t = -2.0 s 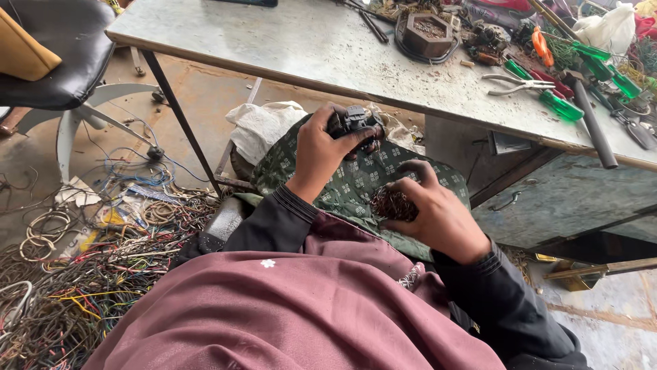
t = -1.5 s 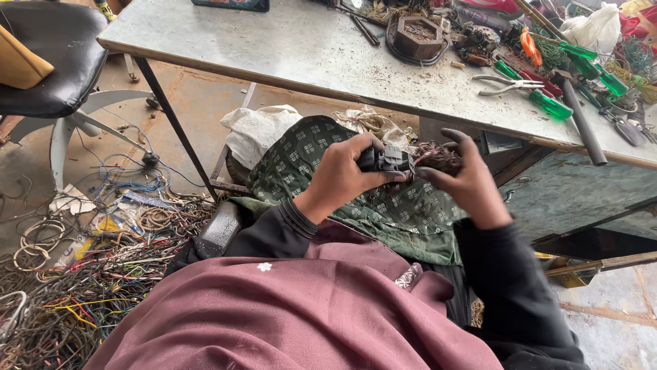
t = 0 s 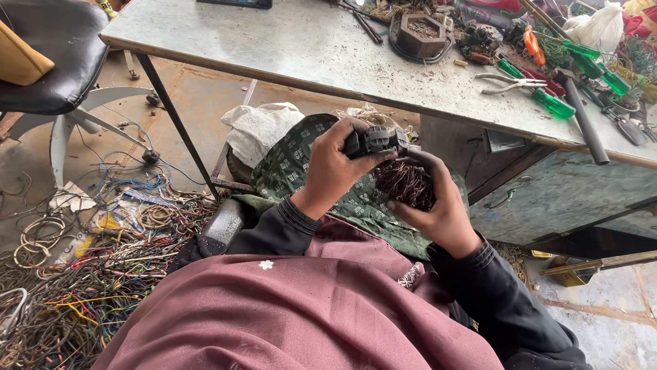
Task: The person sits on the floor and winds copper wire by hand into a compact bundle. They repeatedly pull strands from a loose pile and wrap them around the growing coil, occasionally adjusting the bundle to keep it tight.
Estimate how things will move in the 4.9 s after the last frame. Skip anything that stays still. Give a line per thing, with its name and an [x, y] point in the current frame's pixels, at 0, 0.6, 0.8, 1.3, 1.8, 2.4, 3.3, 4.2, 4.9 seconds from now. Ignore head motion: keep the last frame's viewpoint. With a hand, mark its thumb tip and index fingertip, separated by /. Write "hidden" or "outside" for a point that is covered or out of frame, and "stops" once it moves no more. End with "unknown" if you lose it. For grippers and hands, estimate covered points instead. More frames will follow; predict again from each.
black motor stator with copper coils: [376, 142] [383, 161] [374, 158] [380, 173] [371, 167] [379, 181] [363, 141] [384, 155] [391, 170]
copper wire bundle: [404, 183] [401, 191] [411, 177] [435, 161] [428, 162] [415, 201] [398, 178] [417, 176] [439, 155]
left hand: [392, 155]/[372, 133] [387, 173]/[377, 146] [389, 167]/[369, 142] [388, 157]/[381, 156] [378, 144]/[378, 150] [396, 173]/[387, 170] [374, 141]/[359, 133] [395, 164]/[380, 142] [402, 171]/[393, 161]
right hand: [388, 207]/[410, 153] [398, 210]/[406, 169] [406, 200]/[409, 157] [416, 176]/[447, 137] [408, 194]/[437, 139] [408, 225]/[407, 181] [400, 205]/[399, 162] [407, 183]/[414, 146] [437, 164]/[453, 127]

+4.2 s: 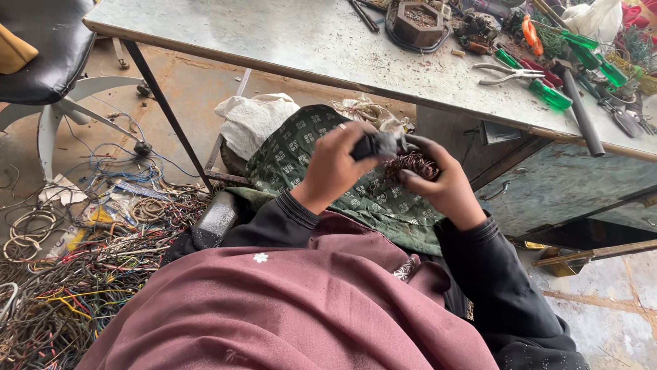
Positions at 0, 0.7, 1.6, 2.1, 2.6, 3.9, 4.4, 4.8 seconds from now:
black motor stator with copper coils: [379, 146] [386, 162] [400, 169] [384, 160] [384, 170] [402, 181] [375, 148] [353, 132]
copper wire bundle: [413, 166] [435, 145] [445, 160] [423, 182] [443, 180] [427, 161] [401, 147] [409, 152]
left hand: [390, 155]/[374, 132] [397, 162]/[388, 152] [409, 183]/[393, 158] [396, 156]/[378, 149] [378, 142]/[386, 155] [394, 157]/[397, 160] [353, 121]/[375, 132] [334, 110]/[362, 114]
right hand: [403, 174]/[410, 136] [433, 154]/[449, 116] [453, 139]/[448, 136] [408, 183]/[422, 159] [465, 159]/[434, 155] [451, 145]/[430, 132] [400, 175]/[406, 134] [404, 172]/[419, 135]

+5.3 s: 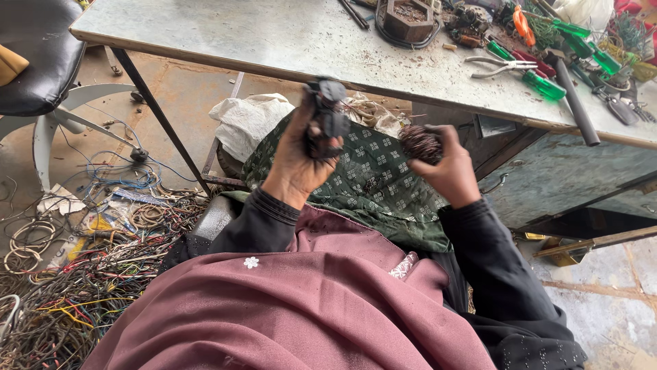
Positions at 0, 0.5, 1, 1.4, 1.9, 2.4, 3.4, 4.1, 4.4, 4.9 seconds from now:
black motor stator with copper coils: [325, 120] [380, 187] [335, 127] [326, 114] [390, 168] [368, 156] [376, 155] [365, 155] [355, 134] [362, 134]
copper wire bundle: [421, 145] [546, 99] [443, 213] [415, 164] [499, 123] [407, 183] [437, 146] [385, 182] [382, 165] [400, 143]
left hand: [303, 97]/[329, 96] [389, 161]/[391, 168] [328, 109]/[332, 111] [321, 108]/[320, 98] [389, 148]/[392, 149] [381, 148]/[362, 140] [375, 137]/[374, 139] [377, 149]/[362, 140] [363, 130]/[353, 125] [368, 137]/[359, 130]
right hand: [411, 160]/[430, 127] [558, 110]/[549, 89] [466, 230]/[430, 192] [411, 182]/[420, 147] [523, 136]/[504, 103] [411, 206]/[399, 165] [416, 167]/[446, 118] [388, 208]/[366, 168] [380, 198]/[393, 137] [422, 150]/[412, 134]

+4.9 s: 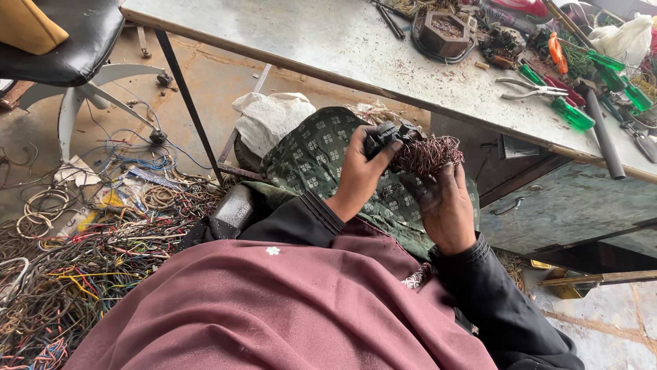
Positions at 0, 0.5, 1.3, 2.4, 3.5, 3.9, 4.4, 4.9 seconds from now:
black motor stator with copper coils: [392, 143] [403, 151] [398, 159] [411, 175] [409, 175] [411, 181] [409, 183] [393, 158]
copper wire bundle: [428, 156] [443, 166] [451, 174] [453, 173] [471, 172] [469, 180] [465, 185] [434, 200]
left hand: [398, 146]/[389, 138] [406, 157]/[394, 141] [403, 154]/[392, 144] [408, 149]/[423, 161] [419, 169]/[417, 154] [421, 177]/[417, 165] [423, 178]/[416, 169] [404, 157]/[394, 147]
right hand: [450, 166]/[440, 149] [434, 177]/[433, 158] [468, 170]/[443, 160] [424, 189]/[449, 142] [476, 176]/[485, 142] [454, 187]/[482, 150] [440, 194]/[474, 154] [415, 224]/[424, 173]

